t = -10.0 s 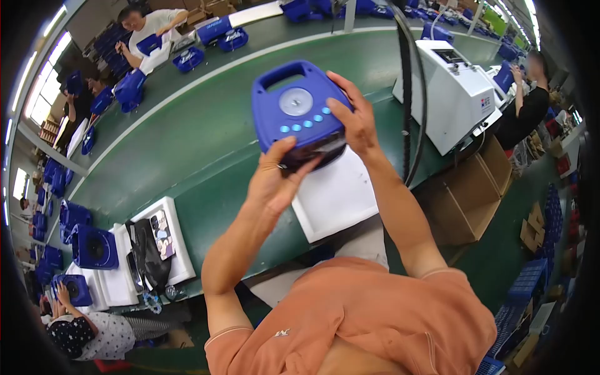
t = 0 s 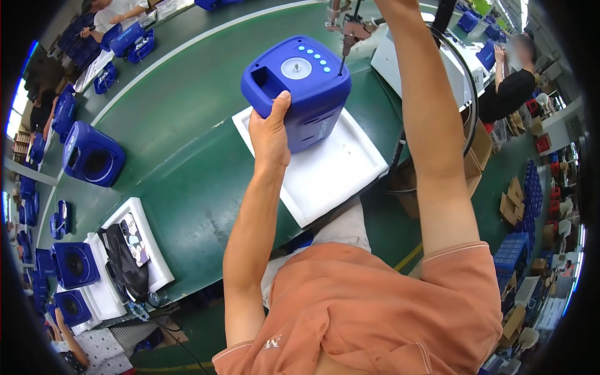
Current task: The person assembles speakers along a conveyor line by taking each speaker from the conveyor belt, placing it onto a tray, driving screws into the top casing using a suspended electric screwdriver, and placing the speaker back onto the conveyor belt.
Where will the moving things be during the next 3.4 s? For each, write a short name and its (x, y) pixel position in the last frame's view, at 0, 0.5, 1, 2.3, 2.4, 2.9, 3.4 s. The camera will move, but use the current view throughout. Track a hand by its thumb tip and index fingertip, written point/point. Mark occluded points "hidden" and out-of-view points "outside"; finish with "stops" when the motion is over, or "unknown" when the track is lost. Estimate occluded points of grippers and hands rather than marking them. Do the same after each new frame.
blue portable speaker: (300, 92) (273, 110) (237, 136) (169, 63) stops
blue portable speaker: (94, 155) (94, 155) (94, 155) (100, 138) (103, 135) (250, 93) (309, 107)
suspended electric screwdriver: (351, 24) hidden hidden hidden hidden hidden outside

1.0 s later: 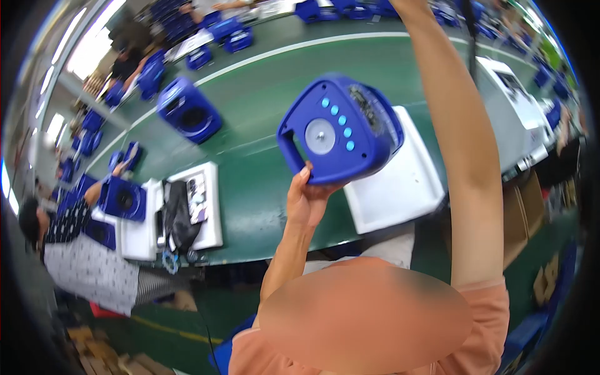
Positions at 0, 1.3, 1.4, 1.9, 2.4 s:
blue portable speaker: (339, 131) (291, 60) stops
blue portable speaker: (189, 111) (203, 101) (207, 99) (369, 99) (400, 123)
left hand: (304, 169)/(319, 152) (179, 92)/(186, 92) (183, 99)/(189, 98) (328, 123)/(327, 118) (373, 149)/(361, 150)
right hand: outside (350, 145)/(356, 132) (352, 145)/(358, 132) (391, 108)/(391, 88) (436, 97)/(439, 87)

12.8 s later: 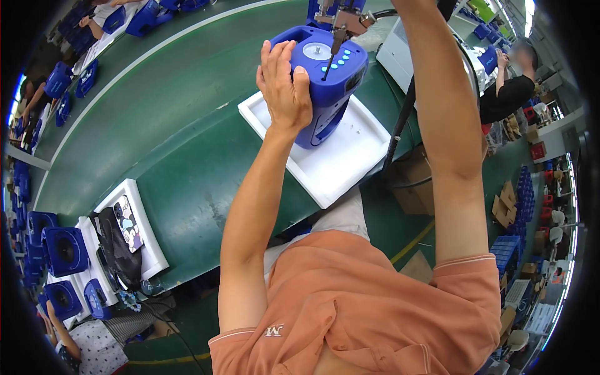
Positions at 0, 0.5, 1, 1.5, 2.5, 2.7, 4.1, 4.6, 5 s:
blue portable speaker: hidden hidden (339, 74) (271, 3) (234, 4) stops

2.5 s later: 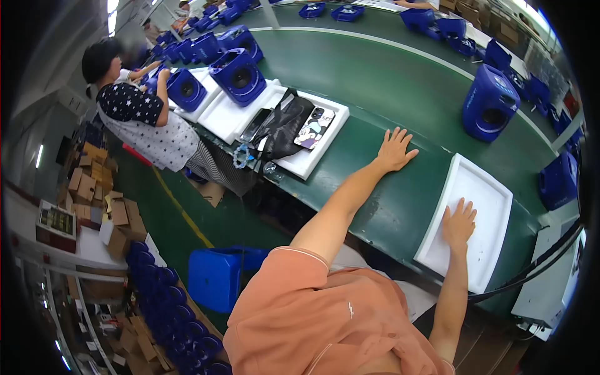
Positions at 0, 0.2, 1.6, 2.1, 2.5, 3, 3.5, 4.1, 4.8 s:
left hand: (416, 152)/(410, 134) (415, 156)/(409, 140) (412, 153)/(409, 140) (411, 153)/(410, 140) (412, 143)/(412, 133) (474, 141)/(515, 89) (457, 209)/(487, 157) (490, 213)/(517, 175) (501, 222)/(525, 196)
right hand: (446, 209)/(462, 198) (460, 182)/(469, 178) (457, 193)/(464, 183) (457, 194)/(464, 184) stops

